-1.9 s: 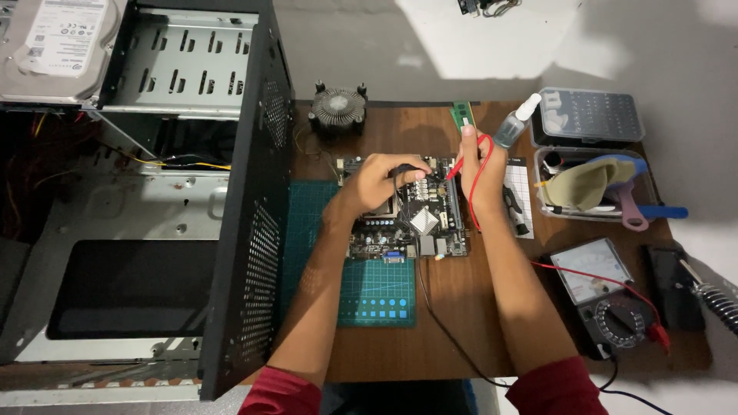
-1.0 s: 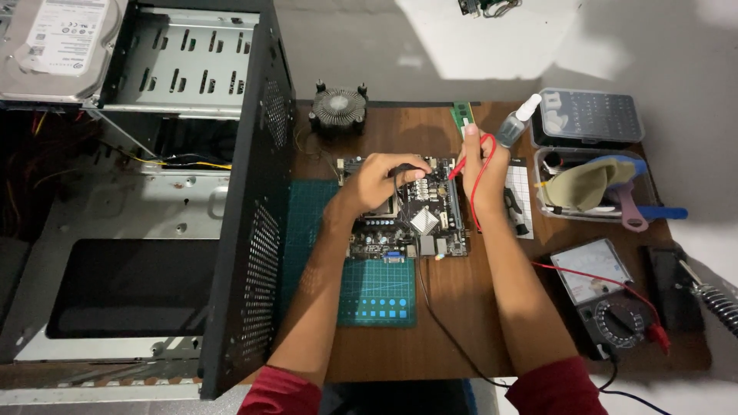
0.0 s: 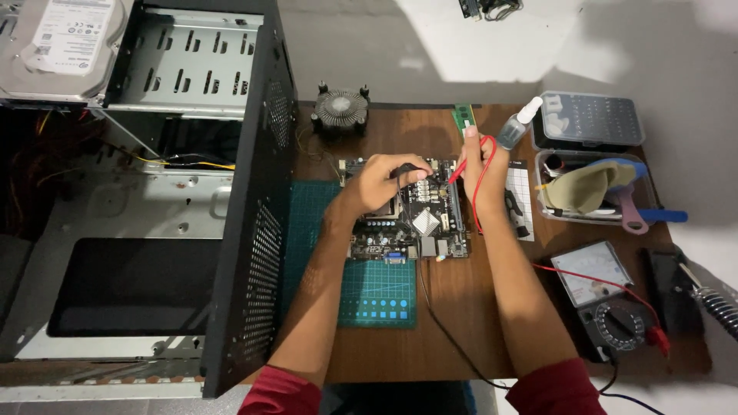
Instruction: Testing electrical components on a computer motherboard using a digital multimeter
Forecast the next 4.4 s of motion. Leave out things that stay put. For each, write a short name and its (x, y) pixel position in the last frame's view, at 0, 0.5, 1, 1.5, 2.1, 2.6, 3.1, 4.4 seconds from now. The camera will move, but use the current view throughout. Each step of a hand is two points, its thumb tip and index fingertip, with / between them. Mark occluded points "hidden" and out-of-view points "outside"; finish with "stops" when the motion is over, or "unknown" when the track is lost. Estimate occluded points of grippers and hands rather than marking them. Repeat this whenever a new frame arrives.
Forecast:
right hand: (473, 127)/(462, 161) (468, 128)/(461, 162) (465, 128)/(459, 163) (466, 129)/(458, 163) (466, 129)/(459, 162) (474, 127)/(464, 161) (472, 127)/(463, 161) (458, 132)/(457, 169)

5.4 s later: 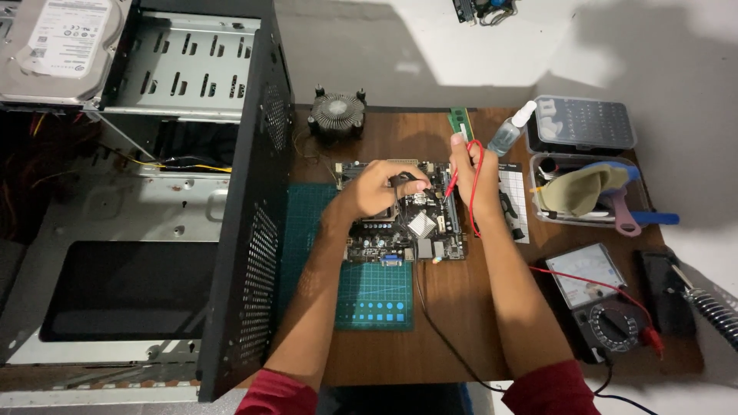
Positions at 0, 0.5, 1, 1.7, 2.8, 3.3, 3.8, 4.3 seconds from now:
red multimeter probe: (454, 180) (451, 183) (451, 183) (448, 179) (448, 179) (448, 180) (440, 166) (431, 165)
black multimeter probe: (411, 178) (411, 178) (410, 179) (409, 178) (408, 175) (408, 175) (400, 166) (384, 166)
left hand: (429, 182)/(432, 186) (431, 184)/(433, 186) (431, 185)/(433, 187) (427, 180)/(428, 185) (424, 172)/(422, 185) (426, 174)/(422, 185) (410, 161)/(412, 172) (397, 162)/(391, 176)
right hand: (456, 135)/(455, 172) (447, 139)/(450, 175) (446, 141)/(451, 177) (443, 141)/(447, 175) (443, 142)/(447, 176) (442, 142)/(446, 174) (456, 138)/(438, 159) (435, 151)/(431, 162)

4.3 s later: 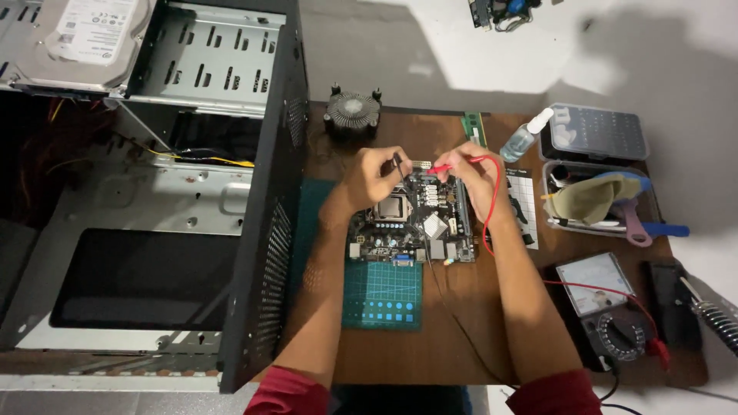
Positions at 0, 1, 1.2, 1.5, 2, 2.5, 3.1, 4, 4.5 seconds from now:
right hand: (451, 154)/(446, 164) (437, 166)/(440, 178) (434, 168)/(442, 180) (434, 168)/(442, 180) (436, 166)/(441, 179) (432, 170)/(442, 181) (432, 170)/(442, 181) (431, 176)/(443, 186) (430, 176)/(442, 185)

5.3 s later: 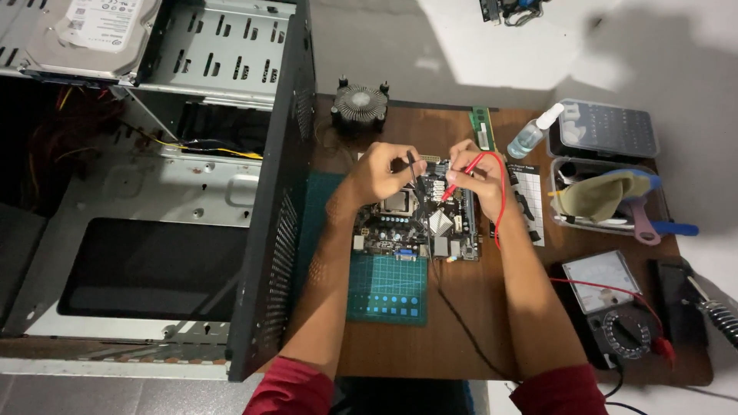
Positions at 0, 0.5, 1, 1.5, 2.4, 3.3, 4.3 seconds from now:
black multimeter probe: (415, 172) (421, 177) (421, 176) (425, 179) (430, 186) stops
left hand: (428, 165)/(420, 177) (435, 182)/(426, 193) (433, 180)/(423, 190) (437, 180)/(433, 188) (447, 184)/(443, 195) stops
right hand: (446, 176)/(454, 184) (441, 187)/(451, 189) (438, 189)/(450, 191) (452, 181)/(461, 188) (453, 189)/(461, 192) stops

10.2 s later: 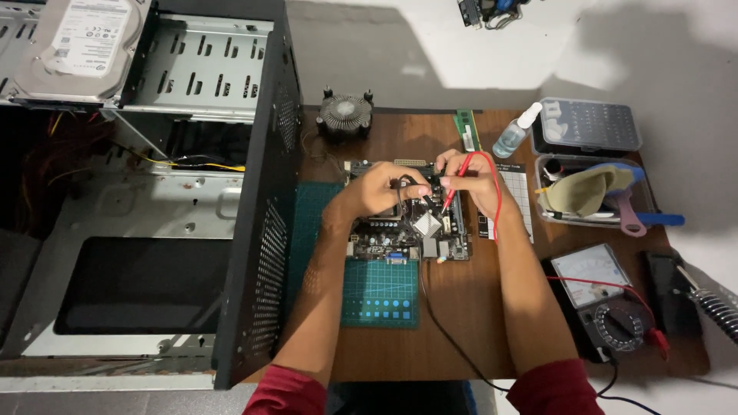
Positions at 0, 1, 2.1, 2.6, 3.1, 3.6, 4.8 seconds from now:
black multimeter probe: (420, 190) (418, 182) (413, 174) stops
left hand: (432, 190)/(431, 199) (434, 184)/(436, 187) (431, 173)/(429, 184) (430, 176)/(426, 188) (430, 174)/(428, 183) stops
right hand: (441, 185)/(450, 191) (445, 176)/(459, 184) (444, 169)/(457, 177) stops

